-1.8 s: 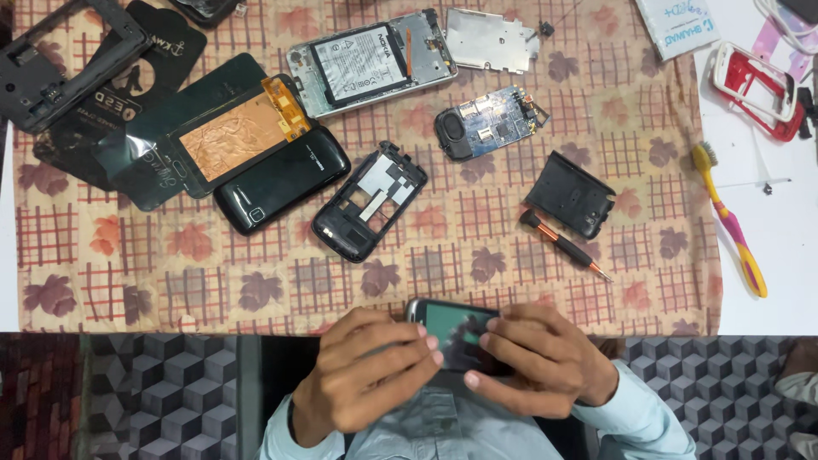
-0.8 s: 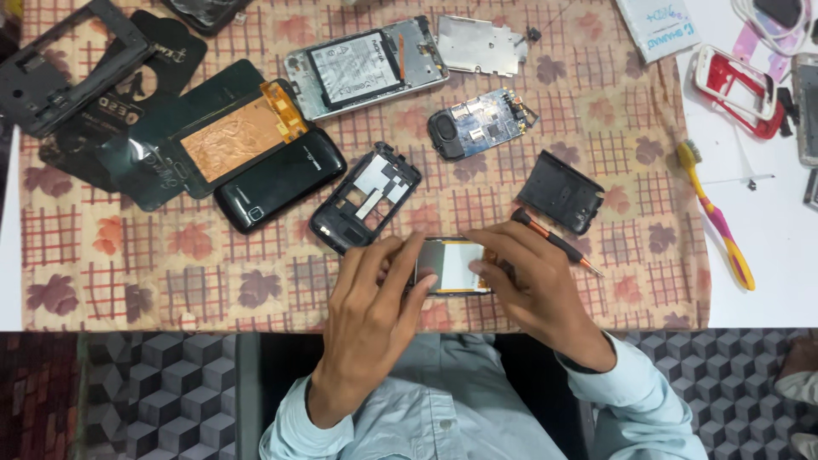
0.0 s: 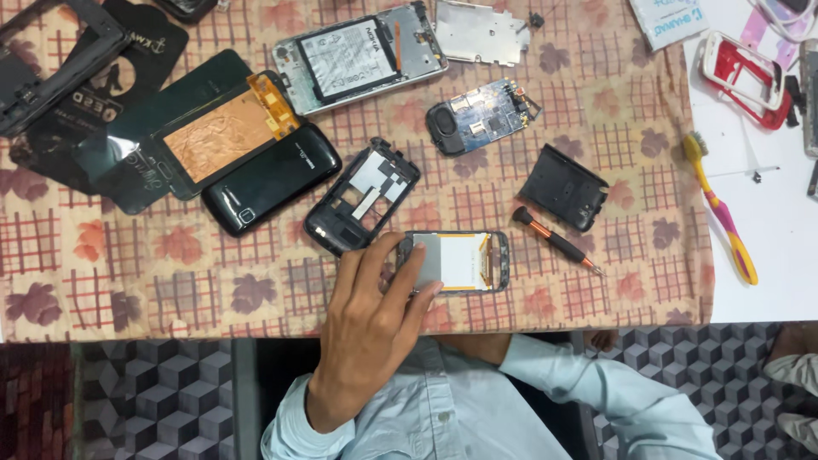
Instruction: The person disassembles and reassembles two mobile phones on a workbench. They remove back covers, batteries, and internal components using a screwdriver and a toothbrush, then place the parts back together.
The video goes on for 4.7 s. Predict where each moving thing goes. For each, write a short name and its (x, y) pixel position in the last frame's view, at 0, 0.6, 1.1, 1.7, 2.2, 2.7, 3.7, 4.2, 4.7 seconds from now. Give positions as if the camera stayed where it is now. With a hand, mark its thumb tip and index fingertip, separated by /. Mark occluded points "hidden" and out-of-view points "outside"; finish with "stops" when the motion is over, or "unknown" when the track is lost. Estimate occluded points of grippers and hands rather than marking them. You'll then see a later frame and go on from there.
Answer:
small phone button strip: hidden hidden (528, 320) (520, 284) (515, 326) (524, 295) (509, 255) (500, 252) (499, 252)
left hand: (434, 288)/(419, 250) (442, 297)/(421, 251) (435, 298)/(425, 250) (437, 299)/(425, 254) (489, 329)/(497, 308) (485, 325)/(502, 304) (454, 299)/(442, 254) stops
right hand: (430, 317)/(416, 294) (442, 326)/(434, 302) (545, 334)/(548, 327) (539, 293)/(543, 286) (535, 333)/(533, 321) (528, 318)/(529, 300) (515, 272)/(517, 261) (501, 284)/(502, 266) (501, 291)/(504, 270)

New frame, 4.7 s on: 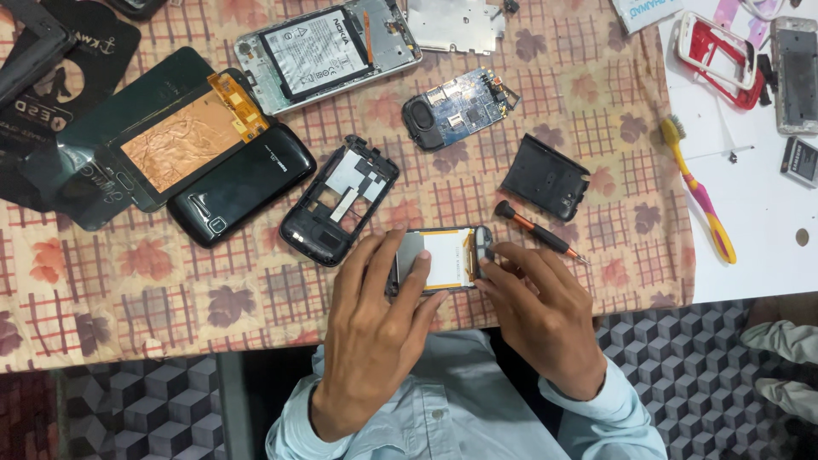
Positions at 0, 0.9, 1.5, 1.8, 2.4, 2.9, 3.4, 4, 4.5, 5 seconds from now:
small phone button strip: (483, 245) (480, 237) (480, 240) (487, 253) (490, 278) (493, 300) (499, 267) (484, 239) stops
left hand: (437, 300)/(422, 257) (438, 300)/(421, 259) (438, 301)/(421, 260) (437, 301)/(422, 258) (519, 342)/(504, 319) (492, 307)/(486, 302) (479, 295)/(470, 283) (431, 295)/(413, 262) (432, 301)/(413, 263) (436, 307)/(414, 266)
right hand: (486, 286)/(489, 265) (505, 289)/(477, 248) (501, 278)/(490, 251) (520, 273)/(516, 255) (508, 305)/(513, 304) (502, 310)/(513, 300) (507, 287)/(517, 271) (489, 272)/(491, 252) (465, 295)/(485, 252) (466, 286)/(487, 268)

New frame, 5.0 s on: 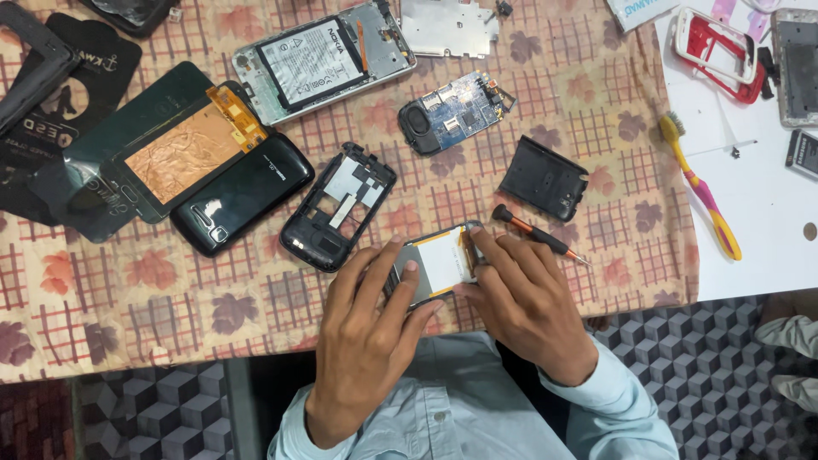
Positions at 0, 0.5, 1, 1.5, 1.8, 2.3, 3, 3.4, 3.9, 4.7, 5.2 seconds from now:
orange and black screwdriver: (538, 234) (538, 234) (538, 234) (538, 231) (608, 169) (595, 154) hidden hidden hidden (591, 156) (591, 156)
blue phone circuit board: (451, 112) (451, 112) (451, 112) (451, 112) (451, 112) (451, 112) (456, 111) (454, 111) (459, 110) (445, 270) (459, 258)
left hand: (431, 308)/(409, 267) (428, 307)/(408, 267) (427, 309)/(408, 262) (429, 306)/(412, 263) (429, 306)/(411, 262) (431, 307)/(411, 262) (431, 311)/(412, 264) (430, 312)/(412, 263) (428, 308)/(414, 274) (421, 316)/(392, 243) (428, 313)/(392, 240)
right hand: (462, 286)/(483, 268) (482, 297)/(489, 268) (475, 302)/(481, 260) (553, 246)/(548, 228) (615, 178)/(619, 166) (599, 160)/(609, 137) (470, 160)/(427, 99) (462, 147)/(423, 90) (464, 141)/(431, 77) (447, 300)/(420, 240) (471, 289)/(449, 231)

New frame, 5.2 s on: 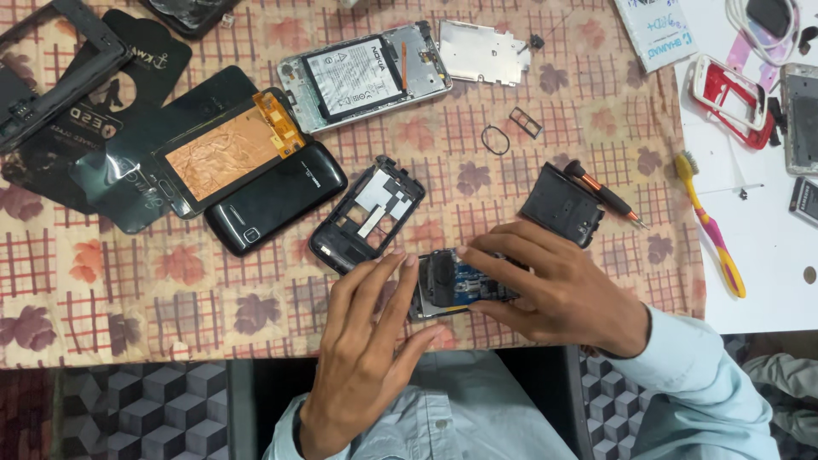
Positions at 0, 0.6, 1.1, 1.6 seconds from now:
right hand: (480, 310)/(465, 252) (465, 315)/(446, 260) (465, 319)/(446, 266) (463, 316)/(443, 274)

